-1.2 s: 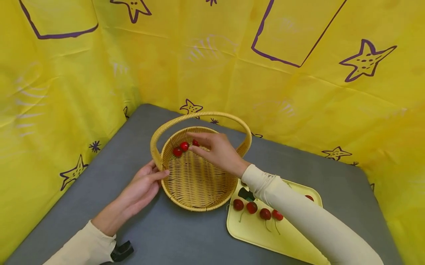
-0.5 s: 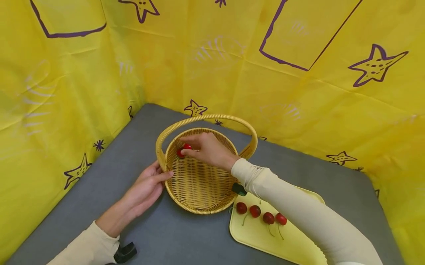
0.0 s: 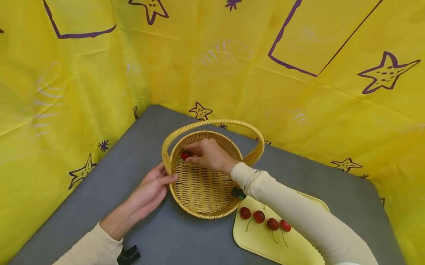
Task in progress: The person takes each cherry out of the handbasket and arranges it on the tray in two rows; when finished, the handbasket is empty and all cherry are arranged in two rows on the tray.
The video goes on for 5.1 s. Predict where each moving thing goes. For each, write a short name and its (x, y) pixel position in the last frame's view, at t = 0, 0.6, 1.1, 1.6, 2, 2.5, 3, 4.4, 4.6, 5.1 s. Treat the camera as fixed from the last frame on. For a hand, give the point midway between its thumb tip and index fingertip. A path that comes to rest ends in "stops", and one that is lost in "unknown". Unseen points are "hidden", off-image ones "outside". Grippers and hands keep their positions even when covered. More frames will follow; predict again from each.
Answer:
red cherry: (185, 156) (184, 159) (181, 164) (180, 166) (184, 167) (206, 171) (279, 186) (300, 231) stops
right hand: (181, 155) (182, 157) (178, 164) (177, 167) (181, 167) (204, 172) (280, 189) (302, 236) stops

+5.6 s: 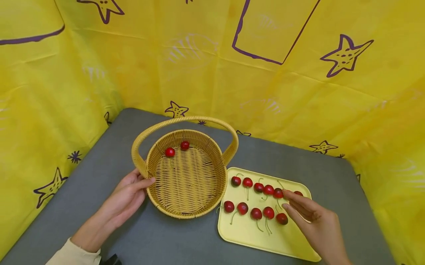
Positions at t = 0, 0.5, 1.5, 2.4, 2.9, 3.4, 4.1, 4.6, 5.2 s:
red cherry: (170, 152) (170, 152) (170, 152) (169, 156) (167, 156) (163, 157) (247, 165) (292, 193) (296, 211)
right hand: (281, 202) (219, 166) (162, 140) (164, 156) (162, 156) (160, 157) (249, 168) (294, 195) (296, 213)

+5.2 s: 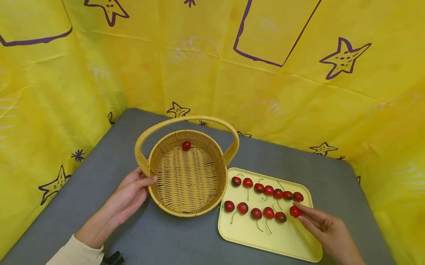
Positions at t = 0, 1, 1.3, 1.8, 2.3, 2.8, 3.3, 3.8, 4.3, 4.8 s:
red cherry: (296, 211) (292, 218) (291, 219) stops
red cherry: (187, 146) (187, 146) (187, 146) (187, 146) (187, 146) (187, 146) (185, 146) (175, 152) (163, 160) (161, 189)
right hand: (295, 213) (290, 220) (290, 221) (291, 198) (217, 166) (187, 145) (184, 146) (176, 154) (165, 163) (156, 190)

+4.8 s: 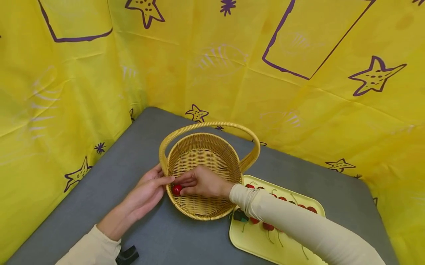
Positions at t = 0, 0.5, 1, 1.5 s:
red cherry: (177, 189) (188, 188) (245, 193) (308, 213)
right hand: (173, 189) (186, 189) (245, 195) (307, 213)

